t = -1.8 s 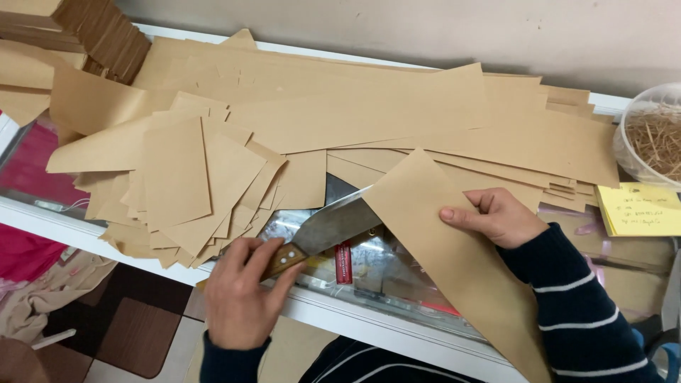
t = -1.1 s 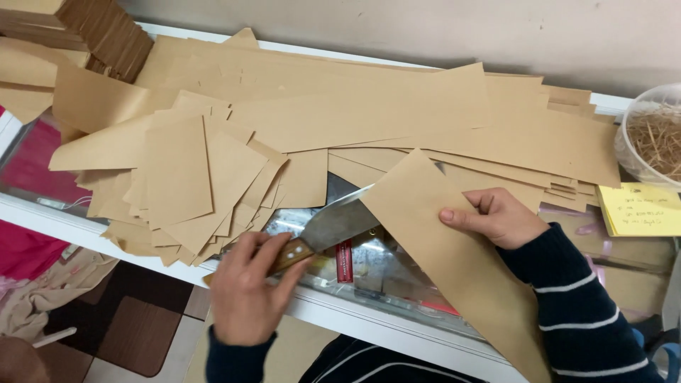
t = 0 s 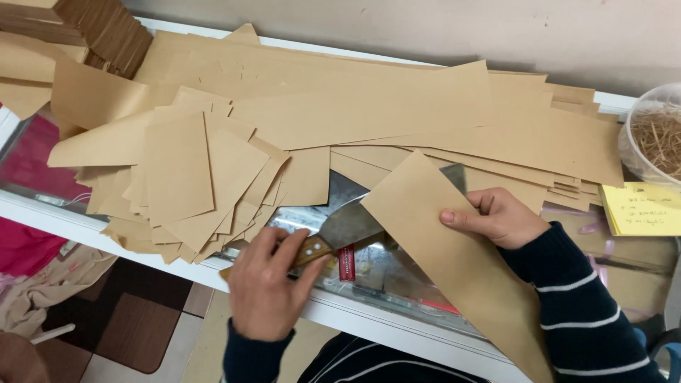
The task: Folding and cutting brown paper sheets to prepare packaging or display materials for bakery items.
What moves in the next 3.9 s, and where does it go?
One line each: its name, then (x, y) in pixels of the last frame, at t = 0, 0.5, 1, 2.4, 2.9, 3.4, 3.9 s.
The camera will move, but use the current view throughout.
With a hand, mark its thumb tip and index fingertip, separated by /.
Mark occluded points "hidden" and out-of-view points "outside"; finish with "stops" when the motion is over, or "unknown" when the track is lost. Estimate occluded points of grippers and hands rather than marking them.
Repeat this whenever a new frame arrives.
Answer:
wooden-handled knife: (338, 229) (328, 226) (361, 224) (339, 230) (325, 226) (353, 226) (308, 230)
brown paper sheet: (458, 255) (461, 258) (449, 264) (450, 266) (455, 266) (446, 274) (447, 277)
left hand: (327, 261)/(302, 234) (310, 263)/(287, 232) (348, 251)/(327, 225) (324, 267)/(300, 237) (308, 265)/(283, 232) (343, 255)/(321, 227) (290, 264)/(267, 233)
right hand: (444, 216)/(434, 227) (447, 218)/(447, 231) (433, 229)/(431, 243) (433, 230)/(426, 240) (440, 228)/(429, 234) (426, 238)/(424, 250) (426, 239)/(426, 248)

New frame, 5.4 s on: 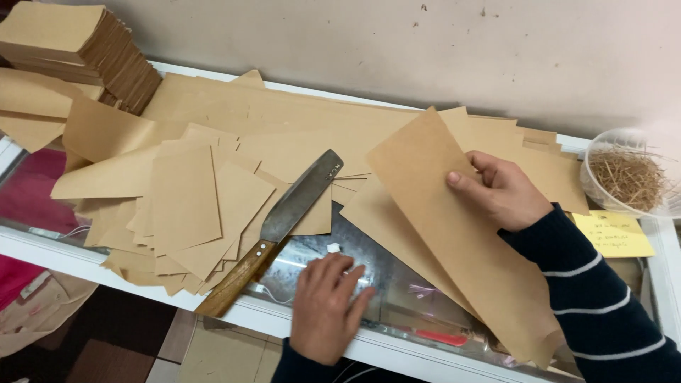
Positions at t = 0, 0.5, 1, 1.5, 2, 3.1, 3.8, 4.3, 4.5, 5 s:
brown paper sheet: (466, 234) (415, 280) (353, 242) (413, 261) (412, 260) (411, 259) (412, 260) (419, 261) (427, 262) (398, 257)
left hand: (371, 289)/(363, 270) (345, 251)/(346, 282) (278, 248)/(288, 267) (427, 292)/(430, 249) (450, 299)/(434, 254) (380, 267)/(374, 235) (381, 267)/(375, 236) (385, 270)/(379, 237) stops
right hand: (451, 177)/(442, 176) (404, 234)/(398, 234) (461, 248)/(455, 257) (459, 249)/(465, 256) (458, 242)/(455, 258) (458, 251)/(470, 265) (459, 251)/(471, 266) (465, 249)/(476, 264) (472, 247)/(486, 267) (390, 251)/(385, 234)

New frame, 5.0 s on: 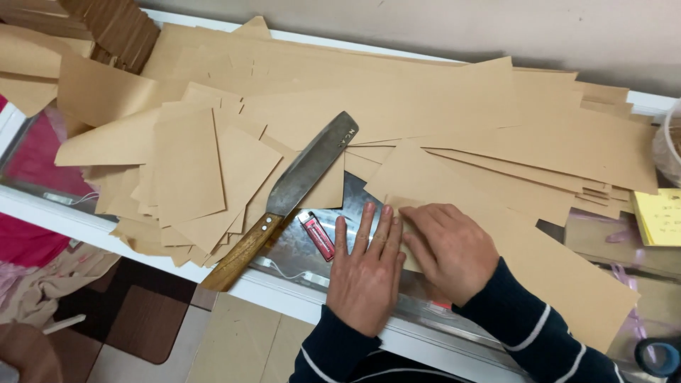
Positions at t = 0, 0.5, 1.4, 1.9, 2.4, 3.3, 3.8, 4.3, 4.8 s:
red lighter: (318, 236) (318, 234) (377, 208) (380, 205) (380, 188) (378, 228) (371, 256) (367, 258) (335, 255)
brown paper sheet: (415, 239) (430, 237) (431, 240) (432, 238) (435, 237) (436, 238) (437, 241) (437, 240) (434, 235)
left hand: (403, 254)/(399, 213) (337, 243)/(318, 219) (385, 219)/(384, 203) (387, 210)/(387, 197) (386, 198)/(384, 184) (378, 236)/(381, 228) (374, 262)/(376, 253) (368, 271)/(363, 244) (339, 255)/(307, 210)
right hand: (406, 232)/(401, 212) (398, 239)/(397, 219) (397, 248)/(397, 228) (396, 248)/(397, 228) (395, 248)/(397, 229) (398, 247)/(399, 228) (399, 246)/(399, 229) (398, 245)/(399, 226) (423, 237)/(450, 188)

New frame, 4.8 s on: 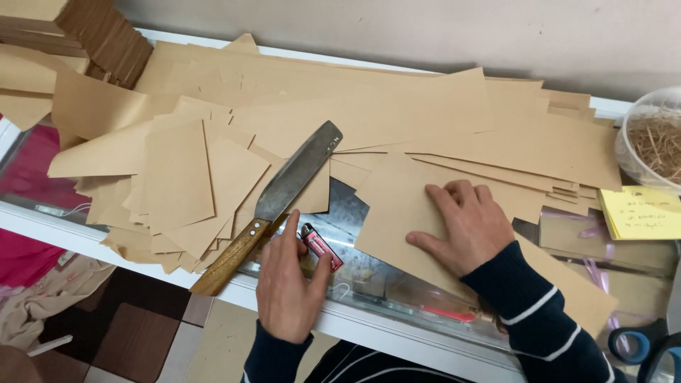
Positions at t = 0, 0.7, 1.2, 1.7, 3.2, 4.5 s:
wooden-handled knife: (272, 203) (272, 203) (272, 203) (268, 207) (290, 234) (333, 222)
brown paper sheet: (417, 234) (407, 246) (380, 260) (446, 221) (471, 204) (426, 227)
left hand: (325, 255)/(294, 212) (349, 254)/(322, 212) (330, 246)/(332, 252) (269, 241)/(242, 220) (286, 266)/(260, 250) (328, 251)/(296, 231)
right hand: (407, 237)/(430, 189) (413, 224)/(419, 227) (395, 271)/(388, 269) (456, 225)/(443, 235) (481, 212)/(463, 206) (437, 239)/(426, 238)

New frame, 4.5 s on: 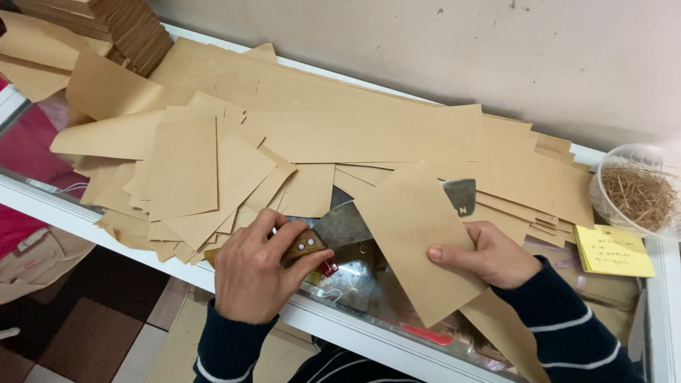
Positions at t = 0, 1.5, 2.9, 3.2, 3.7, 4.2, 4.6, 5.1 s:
wooden-handled knife: (336, 228) (340, 236) (326, 243) (350, 244) (334, 247) (320, 243) (350, 247) (314, 241)
brown paper sheet: (422, 243) (425, 252) (447, 251) (424, 265) (438, 260) (448, 267) (426, 270) (454, 261)
left hand: (331, 254)/(302, 231) (334, 265)/(304, 242) (323, 272)/(295, 243) (346, 270)/(319, 242) (327, 278)/(299, 246) (317, 273)/(290, 242) (347, 272)/(322, 244) (314, 268)/(285, 241)
right hand: (433, 254)/(421, 253) (437, 262)/(427, 265) (457, 263)/(444, 261) (437, 275)/(426, 277) (450, 270)/(440, 268) (459, 276)/(450, 276) (440, 280)/(427, 280) (467, 271)/(454, 270)

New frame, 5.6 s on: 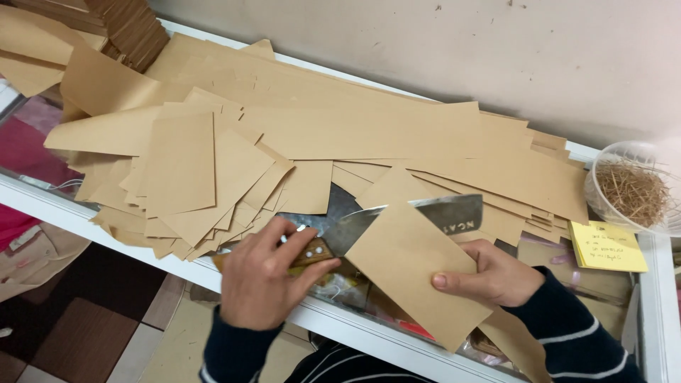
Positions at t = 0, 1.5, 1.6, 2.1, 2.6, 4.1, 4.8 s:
wooden-handled knife: (343, 236) (280, 207) (286, 205) stops
brown paper sheet: (420, 273) (432, 220) (431, 219) (429, 221) (194, 158) (166, 172) (166, 172)
brown paper sheet: (504, 330) (504, 330) (504, 330) (504, 330) (504, 330) (453, 246) (433, 238)
left hand: (337, 266)/(310, 236) (283, 232)/(259, 217) (290, 229)/(268, 212) (405, 252)/(374, 194) (188, 199)/(121, 167) (379, 220)/(355, 183) (372, 212)/(365, 201)
right hand: (436, 281)/(421, 276) (444, 227)/(427, 231) (444, 226)/(425, 228) (443, 238)/(421, 227) (441, 233)/(423, 225) (414, 258)/(445, 218) (411, 255)/(441, 205)

